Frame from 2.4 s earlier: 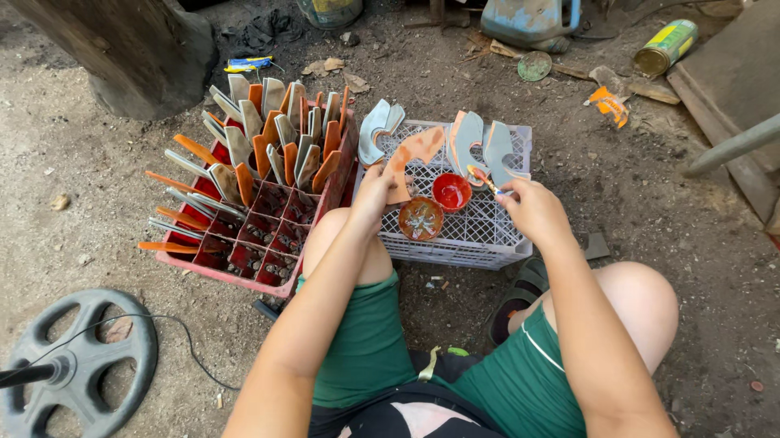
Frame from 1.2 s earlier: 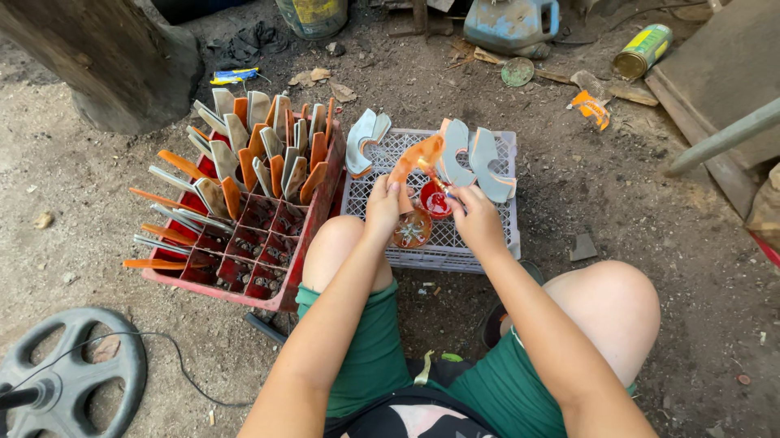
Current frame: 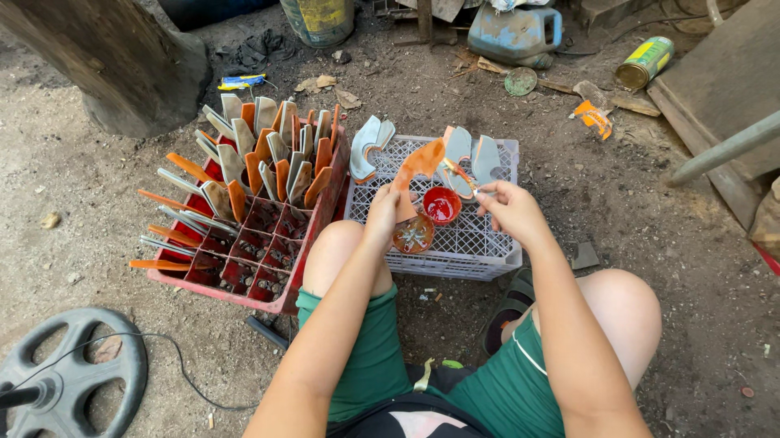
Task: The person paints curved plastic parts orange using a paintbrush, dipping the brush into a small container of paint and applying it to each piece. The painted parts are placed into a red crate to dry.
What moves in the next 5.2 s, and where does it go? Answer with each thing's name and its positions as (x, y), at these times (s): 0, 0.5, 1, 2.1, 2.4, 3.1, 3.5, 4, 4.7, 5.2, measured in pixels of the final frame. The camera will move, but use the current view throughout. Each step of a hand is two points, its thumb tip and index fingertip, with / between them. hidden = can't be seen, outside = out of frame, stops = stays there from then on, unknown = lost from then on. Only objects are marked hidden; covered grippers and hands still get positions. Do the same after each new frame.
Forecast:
curved orange plastic part: (408, 168) (417, 174) (414, 166) (416, 161) (421, 166) (425, 174) (431, 178) (438, 182) (441, 184) (446, 190)
blue and white paintbrush: (472, 186) (449, 196) (466, 181) (498, 176) (453, 188) (491, 175) (462, 211) (474, 198) (481, 186) (464, 194)
left hand: (396, 191)/(406, 186) (407, 192)/(413, 190) (399, 188)/(408, 186) (394, 182)/(411, 181) (397, 186)/(416, 185) (408, 195)/(420, 194) (407, 217)/(410, 191) (407, 214)/(421, 188) (408, 213)/(423, 190) (407, 216)/(425, 196)
right hand: (479, 198)/(477, 193) (454, 199)/(458, 191) (464, 196)/(467, 190) (508, 183)/(509, 176) (465, 194)/(465, 186) (493, 183)/(495, 179) (468, 211)/(470, 214) (474, 203)/(478, 196) (478, 199)/(480, 193) (468, 203)/(468, 198)

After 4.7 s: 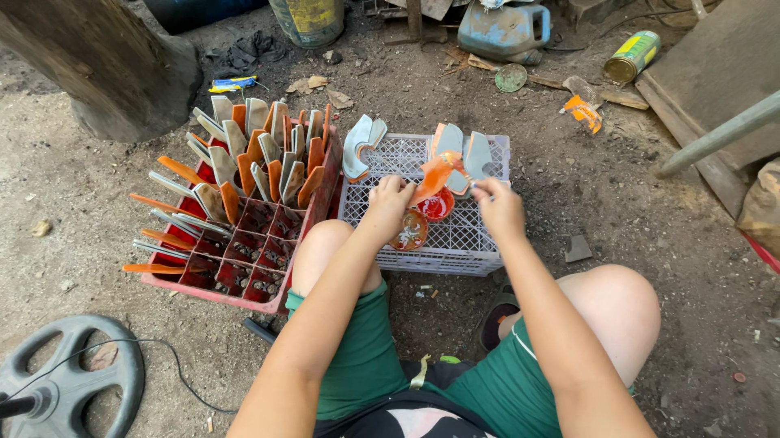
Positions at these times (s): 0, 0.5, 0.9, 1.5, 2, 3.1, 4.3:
curved orange plastic part: (433, 180) (437, 186) (431, 183) (432, 176) (420, 173) (423, 167) (440, 175)
blue and white paintbrush: (472, 181) (456, 189) (451, 196) (481, 175) (456, 194) (446, 202) (483, 167)
left hand: (400, 210)/(415, 186) (400, 212)/(417, 192) (399, 211)/(414, 189) (402, 214)/(412, 188) (391, 217)/(398, 167) (397, 203)/(398, 168) (401, 212)/(416, 187)
right hand: (469, 194)/(471, 188) (459, 198)/(459, 194) (465, 195)/(467, 190) (484, 182)/(488, 178) (464, 194)/(466, 188) (454, 202)/(457, 196) (475, 183)/(477, 177)

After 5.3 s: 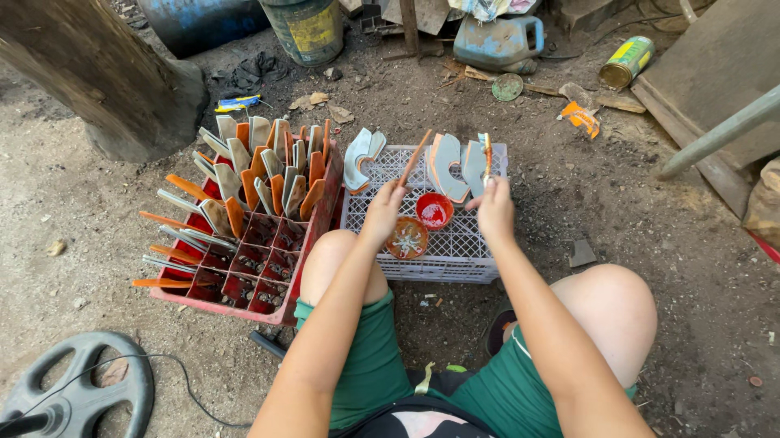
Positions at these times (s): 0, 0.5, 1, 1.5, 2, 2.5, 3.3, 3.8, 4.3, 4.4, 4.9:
curved orange plastic part: (413, 161) (415, 155) (437, 210) (430, 192) (416, 189) (426, 190) (415, 195) (427, 201) (430, 207) stops
blue and white paintbrush: (487, 168) (466, 172) (467, 175) (477, 177) (465, 198) (456, 204) (455, 213) (463, 200) (462, 201) (473, 194) (466, 209)
left hand: (404, 189)/(404, 180) (414, 178)/(424, 174) (409, 222)/(422, 186) (403, 224)/(402, 204) (397, 220)/(393, 205) (403, 222)/(402, 206) (387, 217)/(390, 208) (404, 227)/(405, 215) (393, 221)/(402, 214) (395, 220)/(405, 212) (394, 222)/(400, 217)
right hand: (489, 178)/(486, 175) (442, 185)/(442, 188) (461, 191)/(465, 188) (467, 183)/(475, 190) (473, 205)/(472, 202) (465, 207)/(463, 198) (464, 217)/(464, 214) (462, 208)/(462, 199) (467, 210)/(468, 204) (475, 203)/(475, 195) (476, 211)/(475, 202)

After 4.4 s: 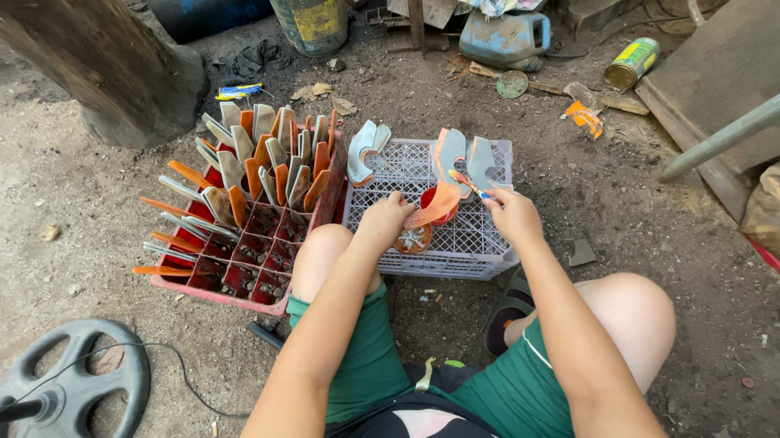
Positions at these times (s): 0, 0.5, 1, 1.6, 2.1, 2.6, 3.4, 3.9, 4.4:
curved orange plastic part: (439, 206) (436, 209) (420, 198) (429, 200) (432, 202) (438, 207) (442, 211) (425, 190) (404, 193)
blue and white paintbrush: (480, 193) (472, 208) (459, 214) (464, 212) (483, 200) (500, 194) (489, 200) (478, 203) (473, 199)
left hand: (400, 217)/(410, 210) (399, 219)/(405, 214) (392, 216)/(393, 211) (400, 222)/(407, 209) (394, 225)/(405, 212) (400, 220)/(409, 213) (403, 218)/(414, 210) (417, 225)/(412, 199) (410, 202)/(409, 202)
right hand: (482, 202)/(482, 195) (482, 210)/(482, 202) (470, 216)/(469, 216) (471, 216)/(471, 207) (487, 210)/(486, 200) (502, 207)/(502, 197) (495, 211)/(493, 201) (485, 207)/(485, 199) (482, 205)/(482, 199)

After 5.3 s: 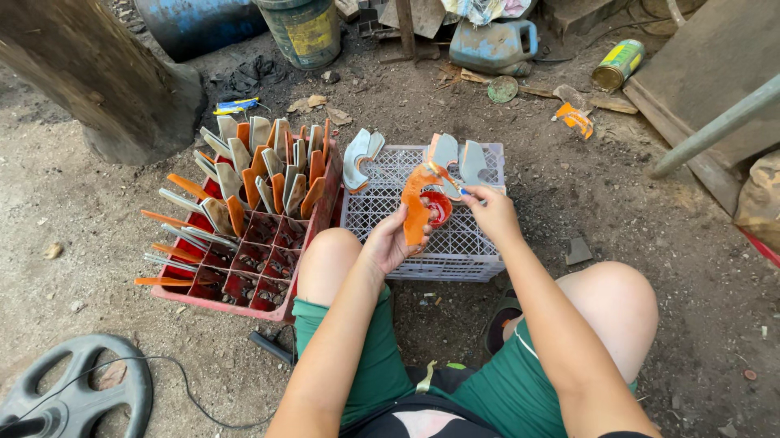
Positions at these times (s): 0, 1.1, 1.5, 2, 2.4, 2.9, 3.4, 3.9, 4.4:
curved orange plastic part: (412, 202) (411, 202) (410, 203) (407, 199) (402, 196) (406, 198) (405, 197) (402, 195) (391, 196)
blue and white paintbrush: (461, 190) (455, 196) (444, 199) (461, 191) (464, 188) (448, 191) (473, 183) (458, 206) (465, 192)
left hand: (400, 204)/(422, 204) (400, 207)/(422, 205) (401, 207)/(420, 205) (396, 206)/(423, 208) (391, 205)/(414, 200) (395, 205)/(420, 204) (393, 208)/(416, 203) (389, 209)/(417, 202) (383, 209)/(407, 200)
right hand: (458, 202)/(459, 193) (457, 205)/(457, 196) (452, 205)/(453, 197) (459, 202)/(460, 196) (464, 198)/(467, 190) (455, 199)/(454, 188) (471, 194)/(473, 186) (464, 214)/(465, 207) (471, 192)/(479, 206)

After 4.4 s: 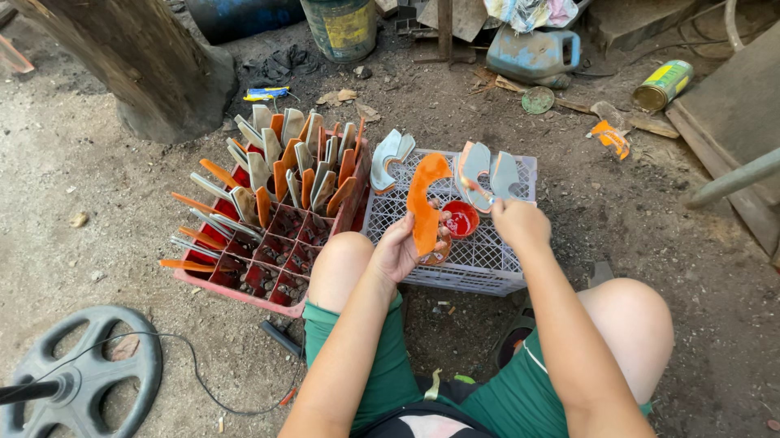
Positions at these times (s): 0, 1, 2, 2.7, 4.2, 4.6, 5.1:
curved orange plastic part: (417, 198) (429, 204) (414, 201) (323, 196) (230, 241) (232, 249) (237, 246)
blue and white paintbrush: (491, 200) (494, 185) (492, 214) (483, 216) stops
left hand: (408, 212)/(433, 204) (417, 214)/(441, 209) (411, 217)/(429, 204) (327, 208)/(336, 182) (226, 289)/(223, 273) (239, 287)/(236, 274) (239, 287)/(237, 274)
right hand: (497, 200)/(503, 215) (487, 190)/(495, 191) (465, 201)/(489, 200) (402, 209)/(405, 187) (221, 241)/(213, 222) (233, 252)/(218, 236) (223, 243)/(220, 234)

